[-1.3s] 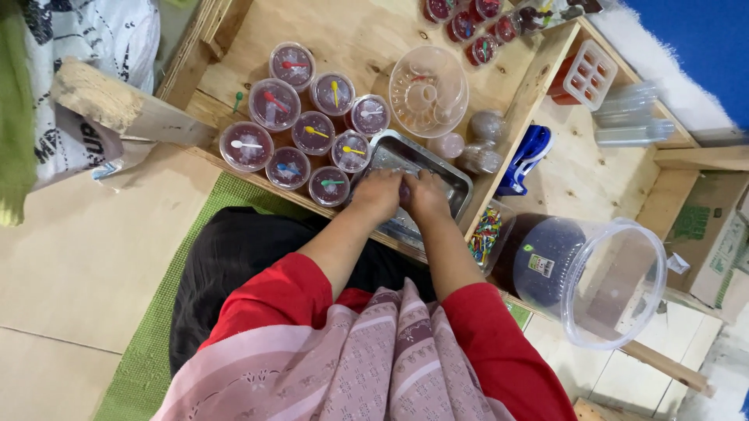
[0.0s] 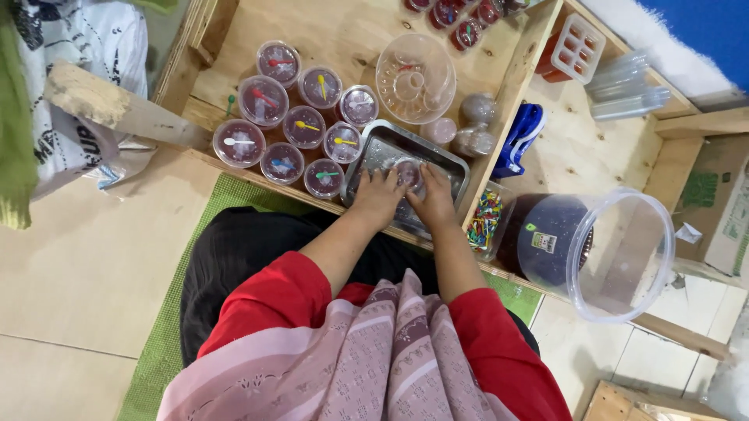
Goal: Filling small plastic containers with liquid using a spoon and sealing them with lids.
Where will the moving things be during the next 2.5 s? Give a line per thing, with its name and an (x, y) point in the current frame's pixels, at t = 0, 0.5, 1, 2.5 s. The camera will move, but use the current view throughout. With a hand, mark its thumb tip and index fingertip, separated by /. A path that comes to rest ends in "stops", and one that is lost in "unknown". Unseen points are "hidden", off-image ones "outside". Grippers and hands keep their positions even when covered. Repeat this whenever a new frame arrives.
left hand: (389, 199)/(403, 184) (392, 198)/(404, 187) (402, 191)/(407, 185) (406, 203)/(405, 170)
right hand: (408, 194)/(422, 164) (405, 206)/(420, 174) (410, 205)/(427, 175) (415, 205)/(426, 179)

